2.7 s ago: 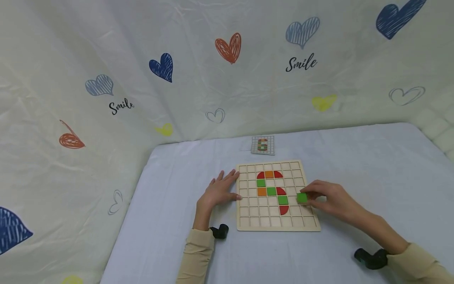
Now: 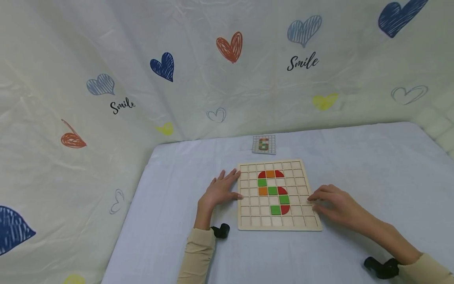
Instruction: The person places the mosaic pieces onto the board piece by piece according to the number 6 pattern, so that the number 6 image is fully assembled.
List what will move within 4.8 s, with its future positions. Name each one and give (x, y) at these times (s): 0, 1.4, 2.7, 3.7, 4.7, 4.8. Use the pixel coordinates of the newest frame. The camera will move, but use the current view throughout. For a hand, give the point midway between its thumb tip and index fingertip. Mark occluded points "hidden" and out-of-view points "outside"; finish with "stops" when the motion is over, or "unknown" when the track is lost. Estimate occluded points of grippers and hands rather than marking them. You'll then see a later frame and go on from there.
red quarter-circle mosaic tile: hidden (340, 205) (322, 200) (288, 200) (265, 209) (265, 209)
right hand: (319, 206) (349, 206) (326, 203) (290, 204) (269, 209) (268, 210)

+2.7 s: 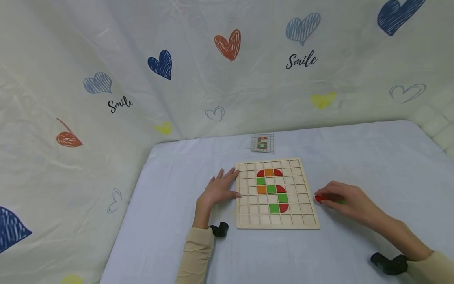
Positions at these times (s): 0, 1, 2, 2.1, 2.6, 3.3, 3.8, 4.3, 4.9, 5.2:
red quarter-circle mosaic tile: (320, 198) (286, 199) (264, 207) stops
right hand: (325, 201) (289, 202) (267, 207) (267, 208) (266, 210) (281, 206) (308, 202) (330, 202) (349, 203) (350, 205)

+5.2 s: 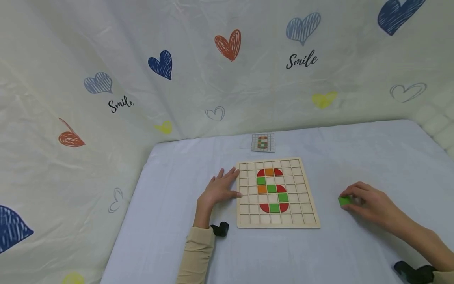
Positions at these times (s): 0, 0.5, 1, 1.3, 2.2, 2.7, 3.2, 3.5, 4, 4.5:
green square mosaic tile: (345, 201) (340, 202) (331, 201) (324, 197) (296, 195) (282, 195) (269, 196) (266, 197) stops
right hand: (351, 205) (346, 203) (339, 203) (333, 198) (304, 196) (290, 197) (275, 198) (272, 199) (271, 199) unknown

